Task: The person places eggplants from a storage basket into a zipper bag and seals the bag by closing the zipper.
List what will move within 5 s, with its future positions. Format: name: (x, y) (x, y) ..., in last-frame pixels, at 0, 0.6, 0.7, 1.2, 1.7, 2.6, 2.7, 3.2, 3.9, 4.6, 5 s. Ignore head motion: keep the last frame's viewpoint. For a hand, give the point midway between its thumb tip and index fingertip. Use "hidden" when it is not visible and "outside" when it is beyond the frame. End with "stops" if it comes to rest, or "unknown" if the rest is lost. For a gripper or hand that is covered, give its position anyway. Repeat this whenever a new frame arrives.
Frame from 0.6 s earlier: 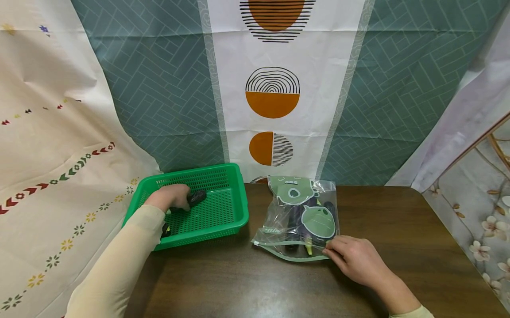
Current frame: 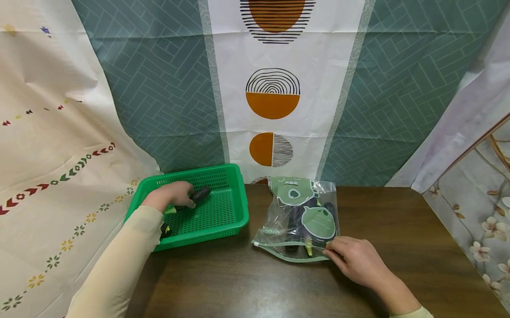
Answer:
dark purple eggplant with green stem: (190, 199) (196, 188) (197, 184) (194, 176) (191, 166) (200, 166) (202, 168) (212, 176) (228, 189) (248, 204) (255, 212)
left hand: (192, 201) (198, 189) (197, 187) (194, 175) (190, 163) (199, 164) (201, 165) (212, 173) (229, 185) (249, 203) (257, 210)

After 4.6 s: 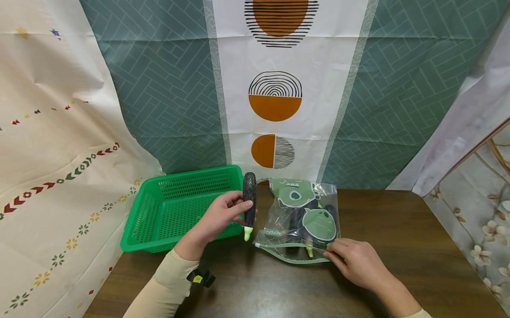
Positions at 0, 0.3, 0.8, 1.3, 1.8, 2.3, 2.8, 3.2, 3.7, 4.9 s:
dark purple eggplant with green stem: (249, 205) (257, 212) (267, 221) (275, 232) (282, 236) (282, 242) (278, 251) (277, 257) (274, 259) (268, 257)
left hand: (251, 203) (259, 211) (268, 222) (276, 235) (279, 239) (279, 248) (278, 255) (278, 261) (275, 264) (263, 264)

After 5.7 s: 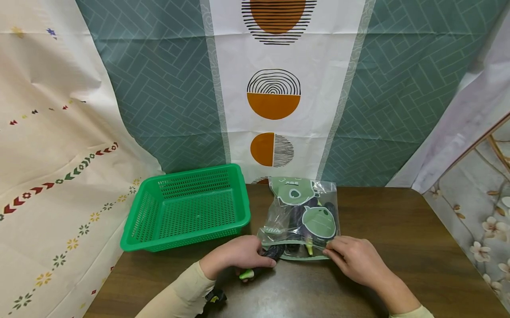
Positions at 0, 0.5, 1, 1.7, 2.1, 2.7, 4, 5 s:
dark purple eggplant with green stem: (268, 256) (269, 256) (271, 257) (272, 257) (275, 255) (278, 250) (283, 242) (283, 240)
left hand: (261, 266) (264, 266) (267, 267) (266, 270) (261, 281) (265, 277) (270, 270) (271, 271)

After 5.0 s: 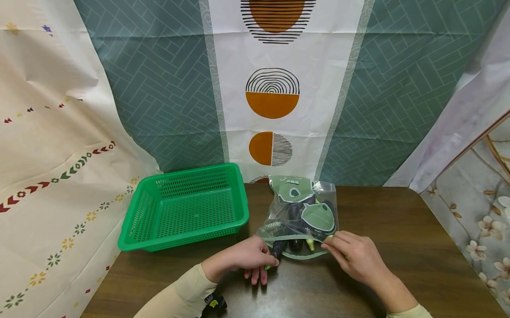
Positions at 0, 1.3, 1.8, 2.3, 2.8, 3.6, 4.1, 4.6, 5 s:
dark purple eggplant with green stem: (281, 239) (284, 228) (285, 226) (286, 224) (287, 222) (287, 218) (288, 219) (288, 218) (289, 214)
left hand: (270, 270) (275, 263) (274, 261) (279, 256) (280, 251) (282, 255) (283, 255) (281, 254) (283, 247)

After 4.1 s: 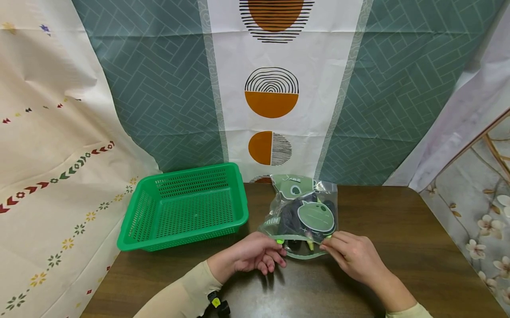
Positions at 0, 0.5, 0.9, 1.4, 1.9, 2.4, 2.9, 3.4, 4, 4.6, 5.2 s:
left hand: (282, 255) (281, 253) (282, 247) (284, 244) (278, 258) (265, 255) (255, 247) (262, 240) (260, 243) (258, 251) (256, 251)
right hand: (319, 249) (319, 249) (319, 249) (320, 247) (322, 246) (325, 244) (327, 244) (327, 244) (327, 245) (319, 253) (294, 252)

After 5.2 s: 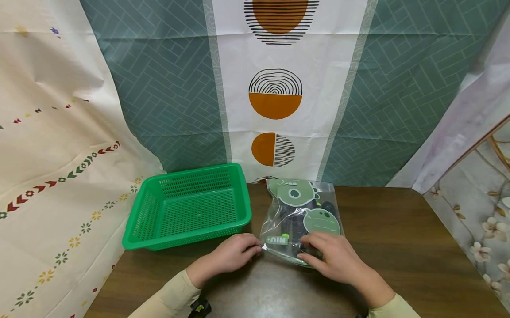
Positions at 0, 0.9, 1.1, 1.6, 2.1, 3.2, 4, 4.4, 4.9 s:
right hand: (297, 252) (275, 250) (273, 251) (269, 252) (266, 254) (263, 254) (265, 255) (266, 256) (268, 258)

